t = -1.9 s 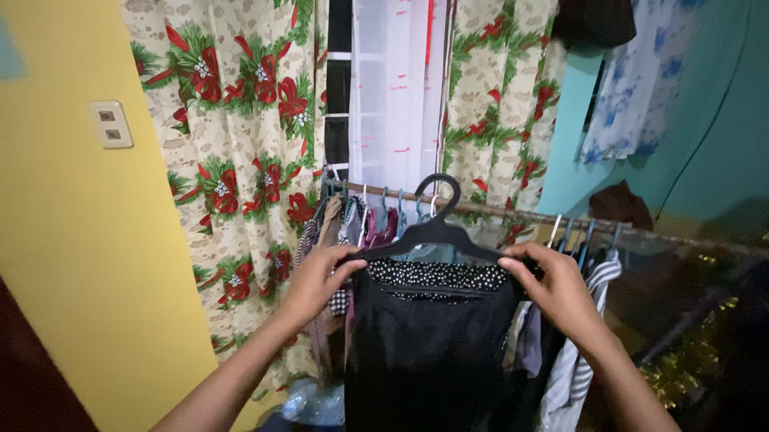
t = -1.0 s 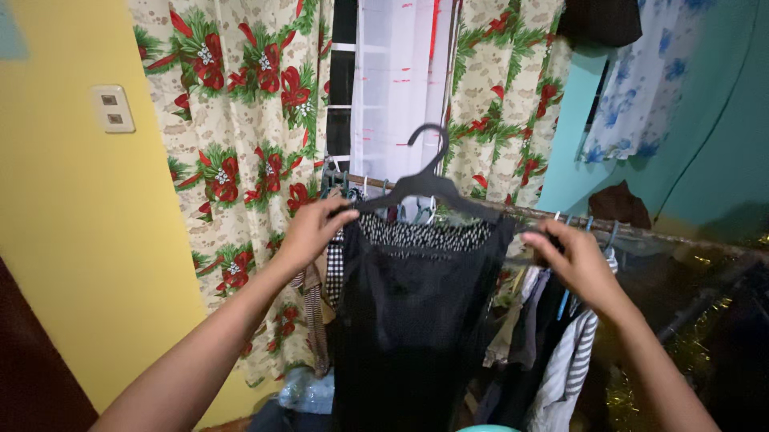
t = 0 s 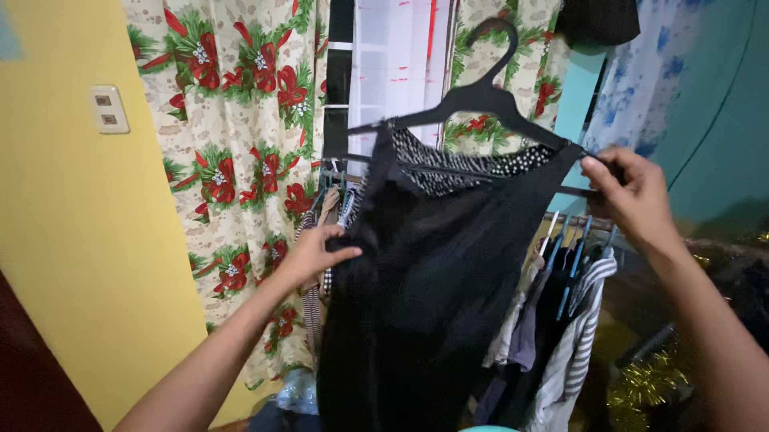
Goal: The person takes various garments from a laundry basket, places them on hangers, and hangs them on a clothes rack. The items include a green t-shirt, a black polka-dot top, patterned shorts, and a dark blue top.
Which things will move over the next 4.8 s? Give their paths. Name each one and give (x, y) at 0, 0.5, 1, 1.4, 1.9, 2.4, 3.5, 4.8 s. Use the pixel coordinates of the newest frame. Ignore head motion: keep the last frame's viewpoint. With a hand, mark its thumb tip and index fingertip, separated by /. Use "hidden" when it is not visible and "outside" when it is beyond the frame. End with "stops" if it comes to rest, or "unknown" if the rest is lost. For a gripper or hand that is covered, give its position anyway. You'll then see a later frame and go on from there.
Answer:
black polka-dot top on black hanger: (433, 270) (501, 296) (509, 304) (489, 306) (492, 312) (503, 318) (526, 276) (526, 276)
gray-and-white striped shirt on hanger: (574, 342) (574, 342) (574, 342) (574, 342) (574, 342) (574, 342) (606, 346) (686, 360)
blue plastic hanger: (572, 270) (572, 270) (572, 270) (572, 270) (572, 270) (572, 270) (572, 270) (662, 263)
left hand: (357, 250)/(349, 238) (424, 340)/(410, 332) (477, 341)/(458, 315) (462, 309)/(453, 290) (455, 298)/(451, 279) (457, 302)/(456, 284) (521, 312)/(517, 290) (585, 308)/(569, 292)
right hand: (589, 165)/(590, 174) (637, 201)/(634, 209) (618, 258)/(607, 261) (557, 281)/(556, 280) (525, 280)/(532, 275) (531, 290)/(533, 289) (590, 288)/(608, 280) (652, 304)/(671, 289)

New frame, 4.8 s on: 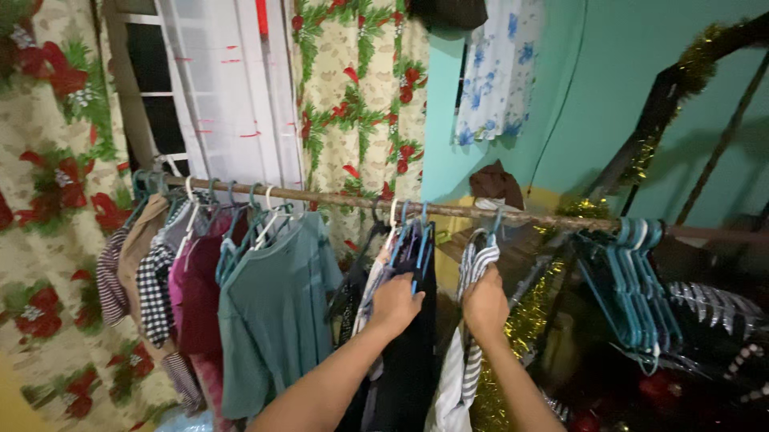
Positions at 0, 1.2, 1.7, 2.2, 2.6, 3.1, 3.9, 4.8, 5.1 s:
gray-and-white striped shirt on hanger: (466, 342) (472, 336) (474, 336) (487, 336) (482, 311) stops
blue plastic hanger: (421, 252) (423, 240) (460, 241) (481, 251) stops
dark navy garment on hanger: (408, 354) (408, 354) (408, 354) (408, 354) (424, 332) (399, 327) (407, 327) (427, 331) (431, 329)
lavender garment on blue hanger: (390, 282) (390, 282) (390, 282) (390, 282) (390, 282) (371, 299) (378, 317) (394, 318) (389, 321)
left hand: (422, 294)/(409, 280) (408, 267)/(400, 264) (446, 278)/(442, 276) (467, 291)/(464, 280) (415, 287)/(411, 263) (376, 303)/(370, 284) (398, 297)/(379, 289) (402, 277)/(398, 269) (393, 281)/(389, 272)
right hand: (476, 281)/(492, 264) (478, 278)/(490, 267) (483, 275)/(495, 266) (489, 285)/(503, 269) (415, 257)/(420, 263) (391, 272)/(401, 281) (427, 259)/(434, 263) (448, 258)/(451, 265) (453, 257)/(456, 261)

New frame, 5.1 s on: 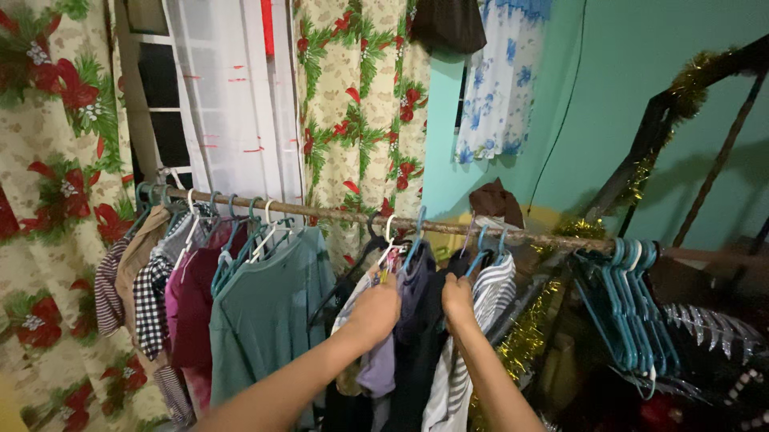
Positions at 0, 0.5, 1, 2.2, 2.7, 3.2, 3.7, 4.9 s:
black polka-dot top on black hanger: (346, 290) (346, 290) (346, 290) (346, 316) (347, 329) (363, 329) (381, 335) (403, 336)
dark navy garment on hanger: (427, 342) (433, 341) (451, 353) (450, 339) stops
lavender garment on blue hanger: (387, 336) (405, 346) (425, 357) stops
pale printed garment on white hanger: (358, 302) (358, 302) (358, 302) (364, 322) (371, 327) (390, 334) (412, 342) (425, 344)
left hand: (391, 295)/(387, 286) (417, 289)/(414, 279) (438, 303)/(435, 294) (352, 291)/(346, 273) (353, 287)/(356, 276) (369, 286)/(372, 270) (396, 295)/(396, 271) (418, 292)/(415, 273)
right hand: (451, 272)/(455, 276) (454, 282)/(453, 291) (460, 287)/(463, 294) (366, 278)/(377, 285) (385, 276)/(396, 277) (415, 279)/(419, 271) (433, 273)/(443, 286) (434, 282)/(443, 287)

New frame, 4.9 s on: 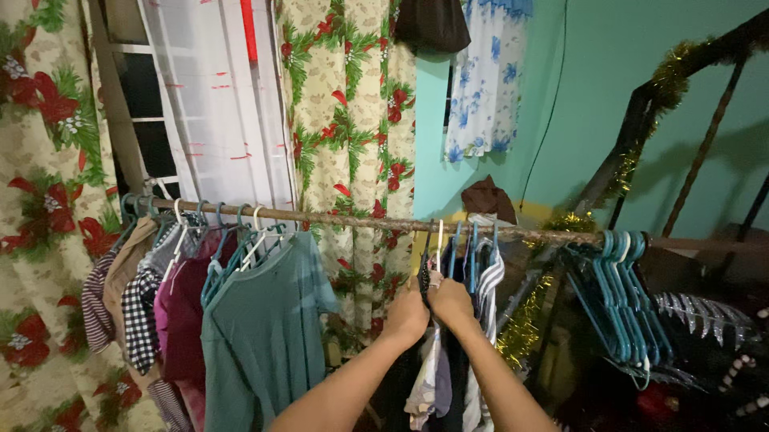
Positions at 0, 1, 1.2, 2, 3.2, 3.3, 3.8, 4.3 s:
black polka-dot top on black hanger: (406, 348) outside stops
pale printed garment on white hanger: (429, 354) (274, 408) stops
left hand: (417, 299)/(413, 279) outside outside outside outside outside (307, 375)/(332, 390) (299, 414)/(262, 379)
right hand: (432, 287)/(442, 292) outside outside outside outside outside outside/(330, 411) (293, 375)/(286, 358)

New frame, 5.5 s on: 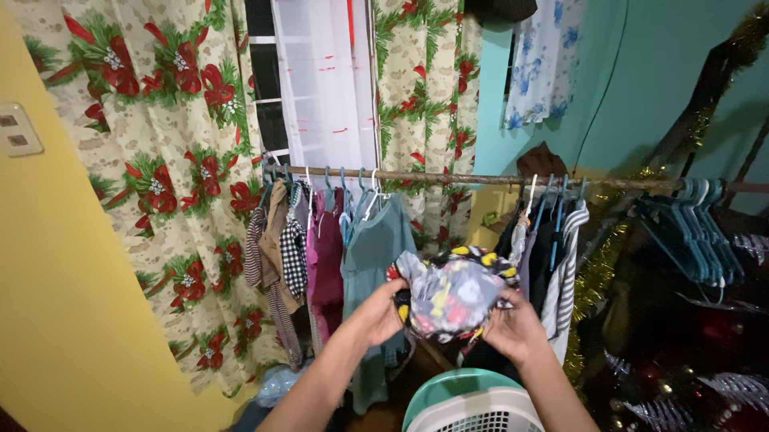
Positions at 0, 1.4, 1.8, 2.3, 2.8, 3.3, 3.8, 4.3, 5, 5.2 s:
Mickey Mouse patterned shorts: (452, 294) (426, 308) (428, 302) (420, 287) (420, 301) (405, 303) (422, 275) (410, 304) (502, 304) (533, 289)
left hand: (408, 283)/(427, 284) (334, 282)/(329, 276) (379, 230)/(379, 250) (424, 193)/(442, 217) (402, 215)/(411, 215) (439, 213)/(451, 219) (384, 265)/(383, 255) (323, 269)/(335, 254) (510, 209)/(500, 200) (556, 205)/(543, 195)
right hand: (496, 287)/(471, 284) (511, 275)/(510, 271) (495, 257)/(489, 260) (492, 246)/(477, 267) (457, 272)/(452, 272) (423, 275)/(443, 229) (480, 205)/(469, 188) (497, 238)/(501, 227) (556, 256)/(563, 250) (590, 235)/(602, 237)

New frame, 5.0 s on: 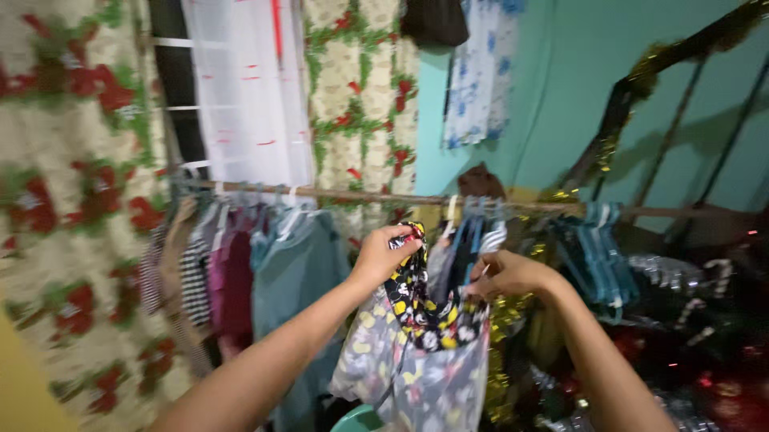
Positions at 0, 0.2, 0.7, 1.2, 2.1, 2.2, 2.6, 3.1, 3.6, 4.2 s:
Mickey Mouse patterned shorts: (415, 342) (445, 325) (495, 308) (493, 299) (442, 300) (433, 302) (375, 305) (295, 307) (292, 309) (300, 298)
light blue plastic hanger: hidden hidden (579, 248) (583, 247) (549, 230) (547, 228) (512, 193) (408, 235) (348, 228) (319, 219)
left hand: (420, 243)/(414, 232) (466, 238)/(456, 227) (517, 237)/(506, 226) (508, 236)/(497, 228) (443, 226)/(441, 221) (433, 227)/(431, 221) (365, 227)/(382, 222) (306, 221)/(313, 214) (307, 215)/(307, 213) (268, 207)/(267, 201)
right hand: (470, 289)/(478, 282) (504, 266)/(516, 267) (571, 251)/(571, 250) (582, 251)/(585, 250) (558, 230)/(559, 227) (556, 229)/(556, 226) (546, 222)/(544, 207) (446, 254)/(443, 229) (370, 235)/(367, 210) (386, 281)/(384, 284)

